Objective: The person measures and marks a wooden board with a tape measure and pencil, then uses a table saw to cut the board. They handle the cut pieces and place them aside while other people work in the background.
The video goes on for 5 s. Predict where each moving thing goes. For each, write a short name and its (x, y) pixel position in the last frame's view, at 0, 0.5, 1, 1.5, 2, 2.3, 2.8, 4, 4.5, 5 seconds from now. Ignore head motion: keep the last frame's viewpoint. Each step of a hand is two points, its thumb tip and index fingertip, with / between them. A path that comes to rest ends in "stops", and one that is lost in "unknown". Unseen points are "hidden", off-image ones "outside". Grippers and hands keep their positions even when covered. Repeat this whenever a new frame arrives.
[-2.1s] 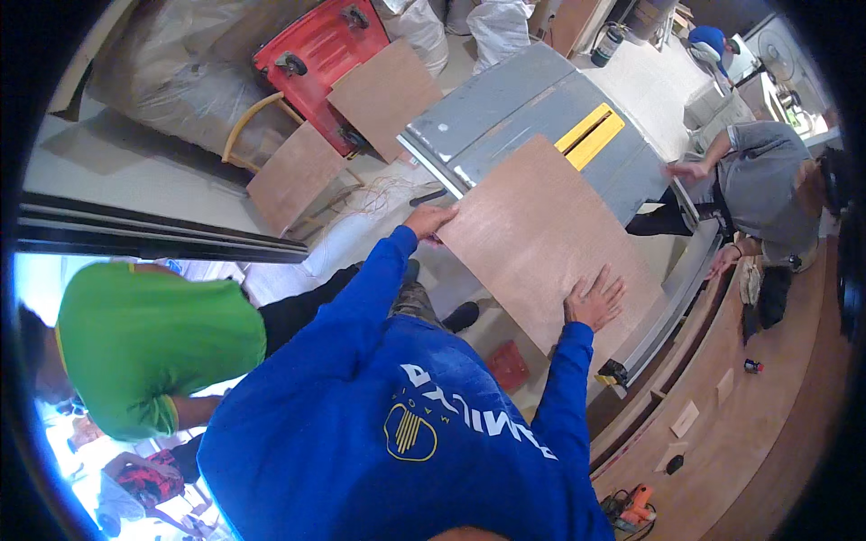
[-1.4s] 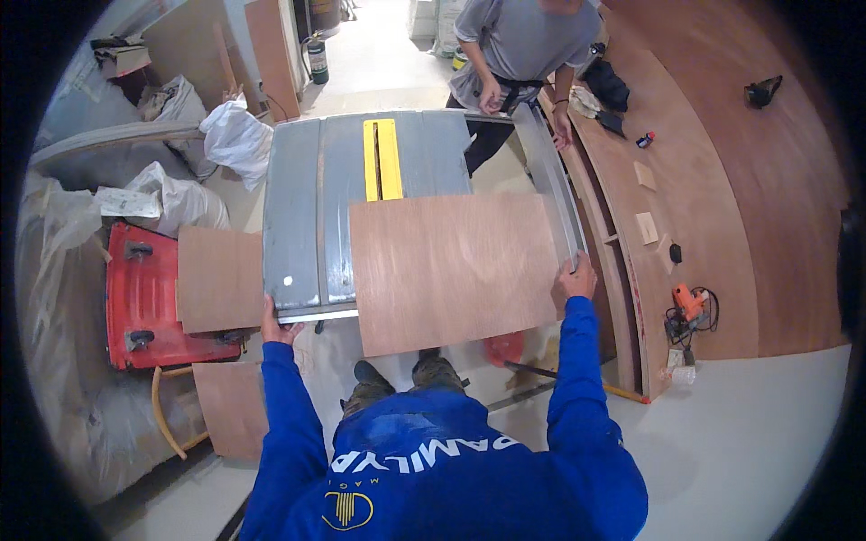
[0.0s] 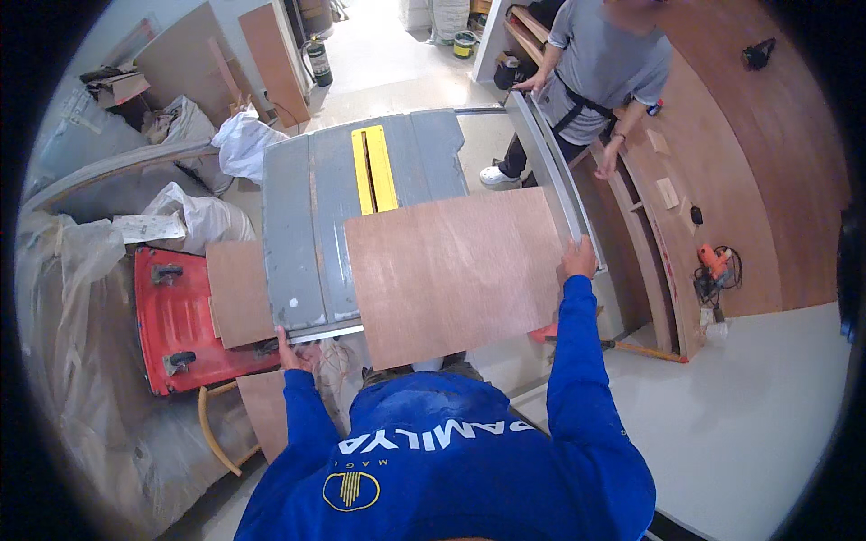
large plywood board: (456, 275) (458, 272) (392, 352) (347, 421) (337, 428) (335, 407) (328, 396) (392, 345) (388, 337) (346, 342)
left hand: (278, 328)/(293, 332) (361, 311)/(365, 328) (288, 437)/(295, 429) unknown
right hand: (570, 243)/(580, 240) (543, 308)/(535, 307) (488, 380)/(477, 362) (410, 416)/(398, 393) (404, 428)/(395, 404) (410, 429)/(402, 402) (407, 418)/(405, 387) (497, 365)/(489, 358) (489, 370)/(477, 367) (443, 388)/(436, 395)

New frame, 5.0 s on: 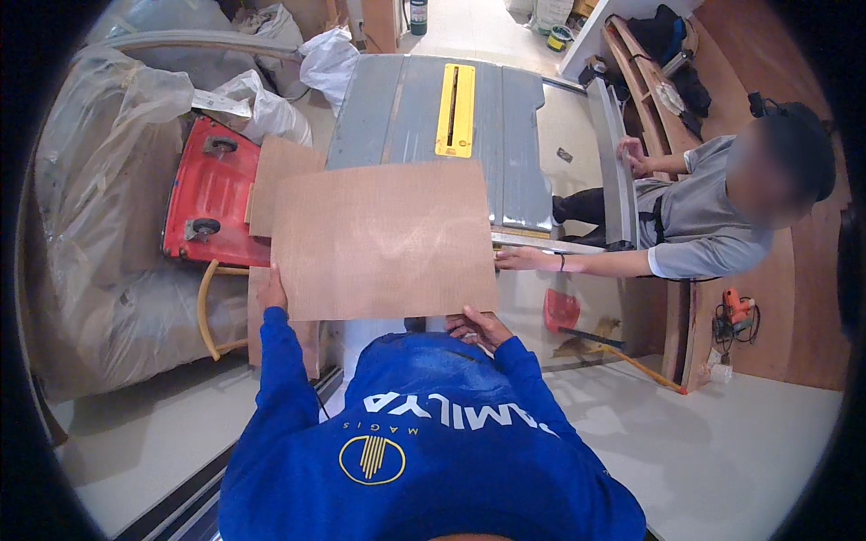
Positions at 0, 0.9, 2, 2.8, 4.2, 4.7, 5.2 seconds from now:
large plywood board: (384, 241) (358, 248) (356, 245) (350, 260) stops
left hand: (275, 262)/(276, 281) (264, 280)/(264, 298) (256, 276)/(265, 295) (247, 294)/(250, 314) stops
right hand: (463, 313)/(453, 321) (254, 484)/(261, 461) (472, 294)/(482, 302) (447, 309)/(449, 313) (448, 317)/(450, 322) stops

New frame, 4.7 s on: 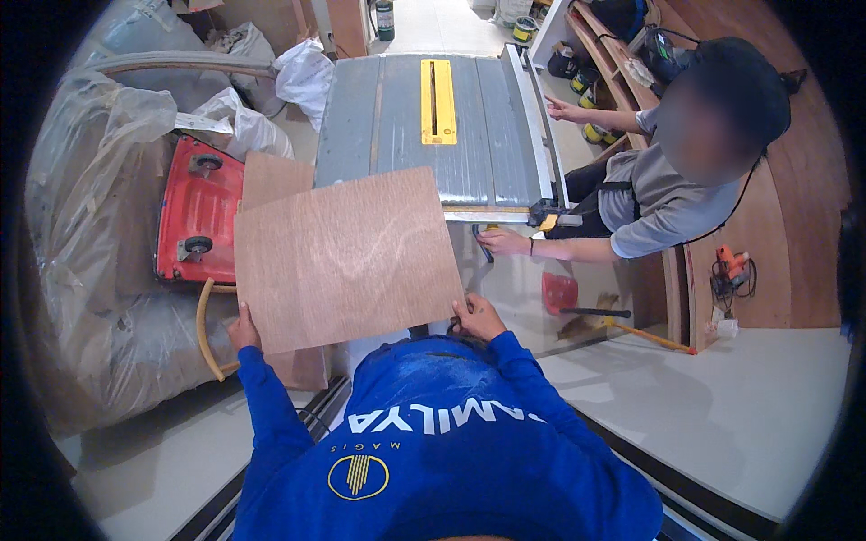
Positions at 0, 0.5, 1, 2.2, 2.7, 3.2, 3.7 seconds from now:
large plywood board: (348, 260) (349, 260) (388, 231) (394, 212) (393, 214) (403, 192) (403, 192)
left hand: (241, 302)/(250, 326) (244, 301)/(252, 326) (283, 267)/(286, 283) (285, 222)/(291, 232) (269, 196)/(276, 210) (311, 156)/(300, 152) (700, 336)/(698, 338)
right hand: (454, 303)/(456, 310) (453, 302)/(454, 308) (493, 280)/(490, 286) (506, 267)/(496, 274) (477, 373)/(475, 384) (506, 349)/(497, 357) (611, 276)/(612, 276)

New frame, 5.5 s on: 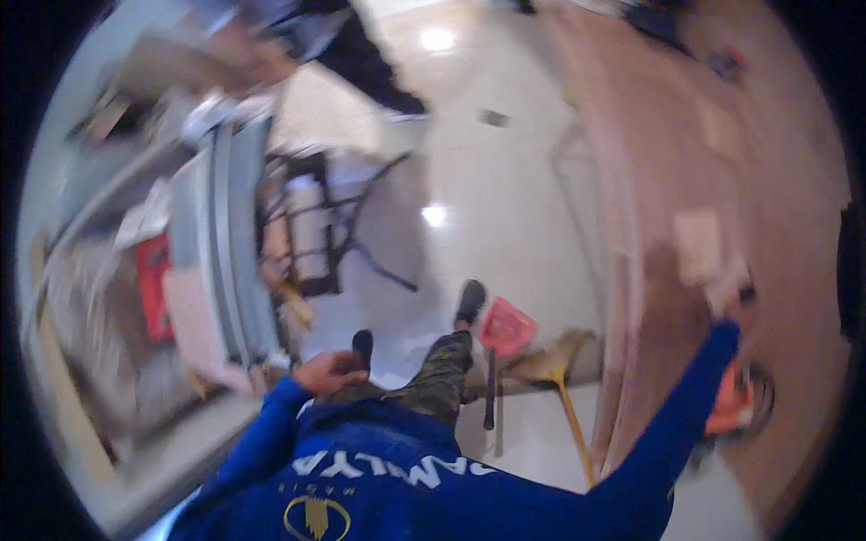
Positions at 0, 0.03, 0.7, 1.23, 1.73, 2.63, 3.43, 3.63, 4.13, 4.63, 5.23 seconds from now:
black tape measure with green blade: (746, 292) (746, 293) (291, 430) (206, 431) (225, 423) (169, 356) (179, 372) (179, 370) (178, 376) (186, 392) (163, 363)
left hand: (362, 374)/(356, 370) (366, 376)/(362, 371) (324, 385)/(336, 353) (229, 397)/(230, 387) (178, 334)/(183, 331) (152, 295)/(162, 283) (168, 334)/(175, 338) (168, 334)/(175, 339) (166, 342)/(173, 349) (173, 358)/(181, 363) (163, 331)/(168, 339)
right hand: (731, 275)/(751, 270) (732, 268)/(752, 263) (401, 384)/(373, 341) (257, 409)/(242, 383) (362, 381)/(355, 355) (232, 348)/(233, 324) (247, 394)/(249, 389) (312, 415)/(312, 410) (313, 402)/(320, 400) (322, 396)/(330, 394) (302, 409)/(306, 400)

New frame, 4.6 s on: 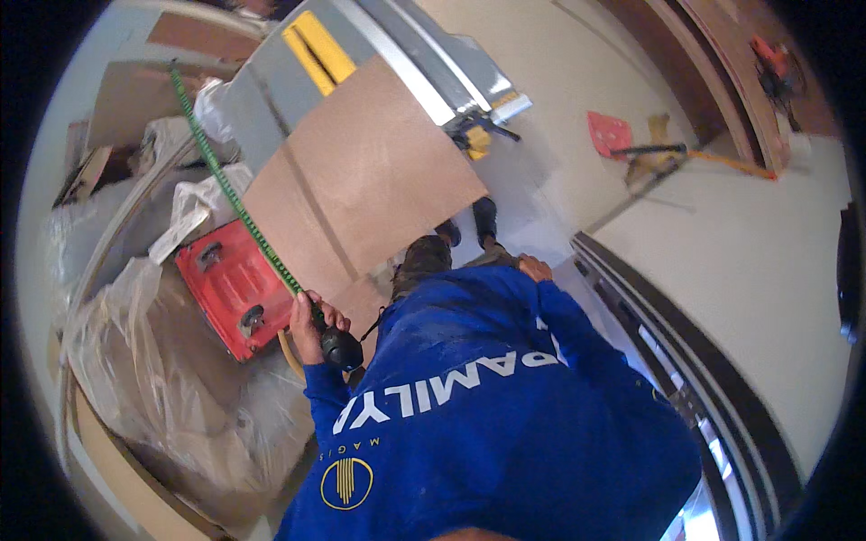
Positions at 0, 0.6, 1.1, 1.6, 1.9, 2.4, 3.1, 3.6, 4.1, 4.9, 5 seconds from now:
black tape measure with green blade: (341, 349) (277, 346) (241, 309) (233, 279) stops
black pencil with orange tip: hidden hidden hidden (399, 65) (420, 65) (426, 63) (425, 65) (422, 102) (411, 47) (418, 55) (416, 53)
left hand: (297, 295)/(315, 297) (258, 295)/(270, 306) (246, 267)/(249, 282) (241, 245)/(239, 263) (246, 238)/(241, 258) (247, 236)/(244, 257) (247, 237)/(239, 256) (248, 236)/(242, 254) (245, 238)/(237, 254) stops
right hand: (513, 272)/(518, 266) (518, 272)/(515, 260) (408, 59)/(417, 50) (378, 71)/(394, 59) (402, 71)/(414, 67) (405, 66)/(417, 68) (408, 68)/(418, 71) (404, 76)/(409, 67) (389, 64)/(393, 61) (394, 66)/(399, 66) (394, 65)/(401, 65)

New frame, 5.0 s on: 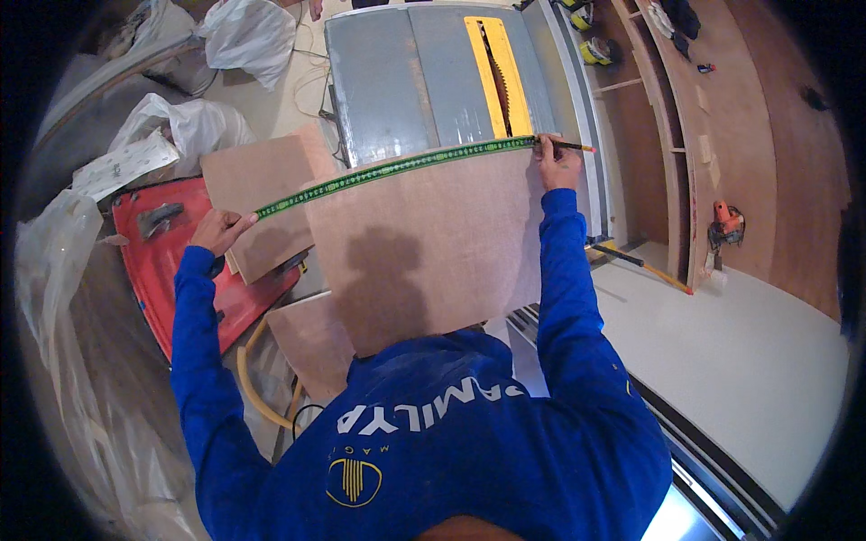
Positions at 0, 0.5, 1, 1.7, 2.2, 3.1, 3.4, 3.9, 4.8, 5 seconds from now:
black tape measure with green blade: (215, 264) (219, 261) (221, 260) (218, 264) (215, 266) (221, 310) (314, 362) (478, 384) (620, 298) (651, 252)
black pencil with orange tip: (567, 145) (570, 142) (574, 141) (564, 141) (564, 144) (562, 143) (562, 144) (579, 218) (686, 237) (678, 218)
left hand: (252, 218)/(223, 235) (256, 217)/(233, 235) (259, 215)/(229, 236) (255, 220)/(228, 239) (251, 221)/(222, 239) (227, 246)/(222, 277) (287, 294)/(307, 317) (474, 330)/(483, 347) (605, 289)/(600, 261) (649, 238)/(641, 210)
right hand: (542, 138)/(541, 138) (546, 137)/(544, 136) (549, 136)/(546, 135) (544, 137)/(541, 137) (541, 138)/(538, 138) (539, 137)/(535, 139) (539, 136)/(534, 133) (571, 192)/(553, 184) (693, 211)/(673, 206) (685, 200)/(667, 198)

